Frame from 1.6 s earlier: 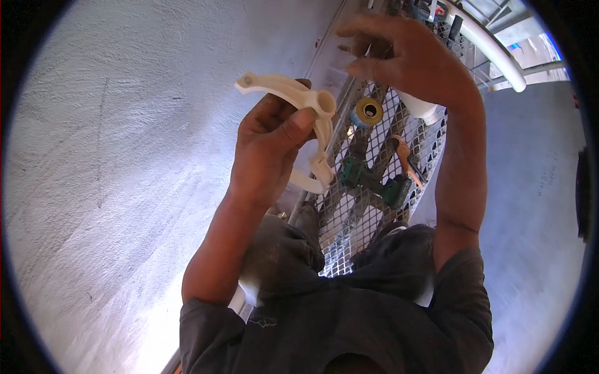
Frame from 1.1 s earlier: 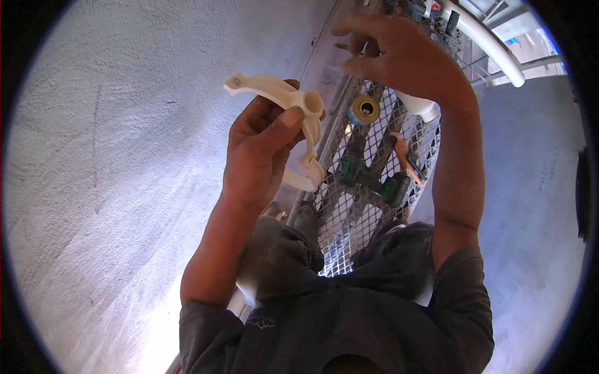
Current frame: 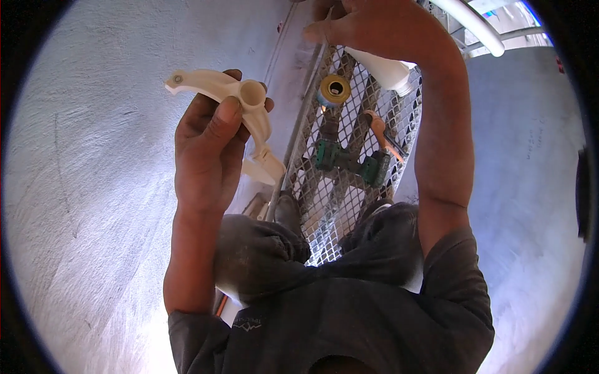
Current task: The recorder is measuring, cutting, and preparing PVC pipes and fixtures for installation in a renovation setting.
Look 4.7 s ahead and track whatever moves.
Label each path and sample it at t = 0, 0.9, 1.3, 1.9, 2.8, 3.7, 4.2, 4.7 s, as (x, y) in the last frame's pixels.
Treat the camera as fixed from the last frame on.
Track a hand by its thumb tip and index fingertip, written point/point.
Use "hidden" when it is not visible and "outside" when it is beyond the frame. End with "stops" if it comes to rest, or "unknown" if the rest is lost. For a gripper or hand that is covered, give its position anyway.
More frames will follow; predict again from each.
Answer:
white plastic pipe clamp: (247, 101) (256, 102) (256, 97) (244, 123) (245, 124) (245, 126) (248, 125) (249, 130)
left hand: (224, 102)/(236, 76) (243, 108)/(245, 85) (244, 103)/(242, 82) (233, 123)/(231, 98) (231, 128)/(232, 102) (233, 129)/(234, 104) stops
right hand: (308, 30)/(308, 1) (314, 38)/(298, 2) (311, 37)/(296, 0) (285, 55)/(271, 22) (282, 59)/(268, 23) (277, 64)/(262, 28) (276, 63)/(262, 31) (282, 57)/(266, 21)

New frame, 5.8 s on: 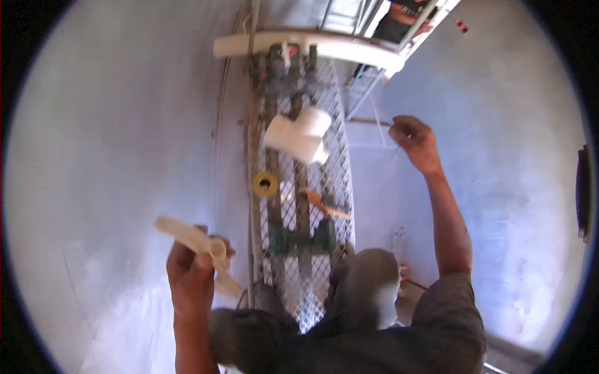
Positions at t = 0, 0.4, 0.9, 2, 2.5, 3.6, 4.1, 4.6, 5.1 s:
white plastic pipe clamp: (215, 252) (215, 243) (217, 237) (247, 250) (312, 248) stops
orange pipe cutter: (321, 203) (321, 203) (321, 203) (321, 203) (317, 198) (345, 176) (324, 179) (376, 154) (368, 140)
thin white PVC pipe: hidden hidden hidden (235, 131) (235, 131) (235, 131) (235, 131) (313, 100) (291, 107)
left hand: (203, 255)/(204, 229) (207, 246)/(204, 224) (211, 237)/(207, 223) (251, 255)/(248, 247) (328, 252)/(324, 257) (316, 202)/(310, 193) (332, 188)/(327, 186) (306, 105)/(306, 85) (283, 112)/(277, 107)
right hand: (393, 131)/(394, 122) (358, 165)/(357, 156) (292, 191)/(288, 180) (320, 171)/(319, 160) (331, 208)/(334, 193) (345, 205)/(334, 192) (321, 209)/(321, 207) (370, 171)/(363, 162) (368, 156)/(358, 152)

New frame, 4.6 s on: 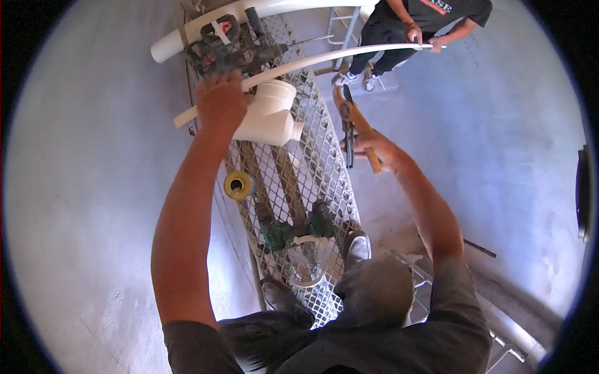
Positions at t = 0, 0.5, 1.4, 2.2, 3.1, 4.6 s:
orange pipe cutter: (356, 122) (341, 107) (334, 90) (335, 98) (335, 144) (244, 219)
thin white PVC pipe: (251, 82) (236, 96) (245, 98) (241, 104) (219, 146) (233, 210)
left hand: (249, 89)/(242, 66) (229, 105)/(222, 101) (231, 113)/(226, 103) (238, 112)/(223, 113) (222, 156)/(207, 153) (268, 239)/(243, 228)
right hand: (354, 144)/(345, 131) (347, 125)/(336, 120) (336, 106)/(326, 107) (336, 118)/(328, 112) (336, 159)/(337, 157) (269, 258)/(264, 233)

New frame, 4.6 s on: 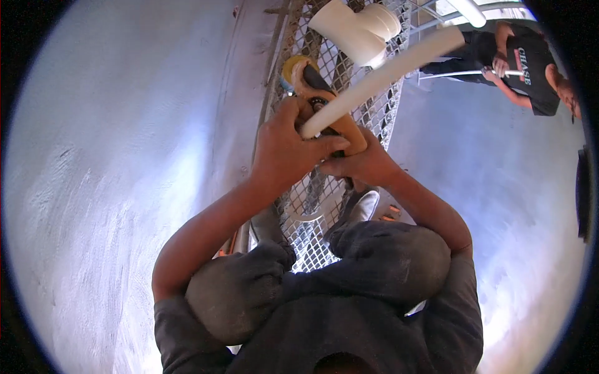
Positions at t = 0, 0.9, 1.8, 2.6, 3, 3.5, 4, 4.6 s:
white plastic pipe clamp: (316, 201) (316, 201) (316, 201) (333, 174) (332, 185) (287, 172) (284, 172) (256, 158)
orange pipe cutter: (328, 105) (369, 106) (365, 114) stops
thin white PVC pipe: (382, 79) (332, 142) (347, 170) (431, 176) (425, 111) (387, 51) (366, 56) (376, 52)
left hand: (340, 144)/(309, 116) (294, 174)/(286, 175) (340, 182)/(332, 177) (346, 183)/(341, 180) (342, 201)/(340, 198) (311, 187)/(311, 173) (311, 189)/(312, 176) (284, 170)/(286, 157)
right hand: (323, 168)/(320, 136) (367, 132)/(380, 118) (363, 195)/(353, 169) (445, 194)/(448, 179) (440, 122)/(439, 106) (375, 49)/(359, 42) (330, 66)/(325, 61) (374, 55)/(368, 48)

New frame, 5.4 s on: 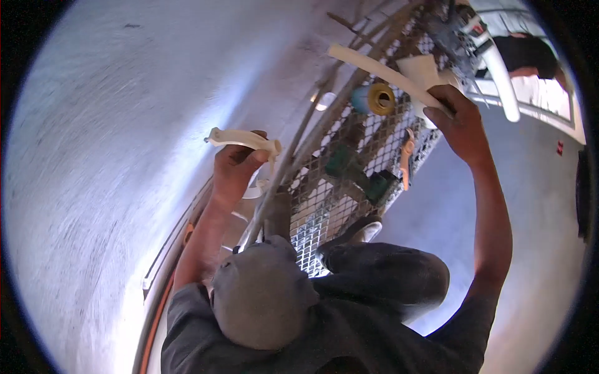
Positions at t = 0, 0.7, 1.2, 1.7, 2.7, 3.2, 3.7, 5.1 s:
white plastic pipe clamp: (263, 146) (219, 173) (226, 174) (230, 171) (231, 195) (231, 211) (249, 204) (382, 157)
thin white PVC pipe: (407, 86) (356, 136) (343, 155) (345, 152) (350, 180) (345, 199) (349, 203) (403, 182)
left hand: (265, 153)/(263, 136) (215, 178)/(217, 155) (223, 181)/(221, 158) (226, 176)/(224, 156) (231, 202)/(227, 181) (224, 219)/(227, 196) (251, 214)/(246, 192) (302, 243)/(298, 231)
right hand: (431, 110)/(431, 95) (383, 144)/(378, 122) (366, 161)/(365, 142) (370, 160)/(367, 144) (372, 182)/(364, 162) (362, 209)/(357, 182) (361, 215)/(358, 193) (408, 200)/(408, 193)

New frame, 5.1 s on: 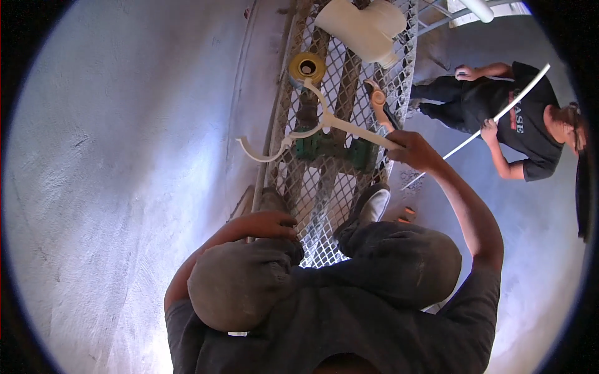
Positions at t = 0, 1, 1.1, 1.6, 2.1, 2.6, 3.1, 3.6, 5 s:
white plastic pipe clamp: (319, 124) (315, 52) (315, 52) (325, 47) (325, 47) (325, 47) (325, 47) (325, 47) hidden
thin white PVC pipe: (374, 138) (360, 72) (360, 73) (380, 76) stops
left hand: (294, 235)/(294, 225) (296, 222)/(295, 209) (295, 222)/(294, 209) (295, 217)/(296, 208) (72, 236)/(70, 210) unknown
right hand: (390, 155)/(389, 148) (367, 80)/(369, 75) (368, 81)/(370, 77) (379, 96)/(378, 93) (419, 306)/(418, 301) outside outside outside outside

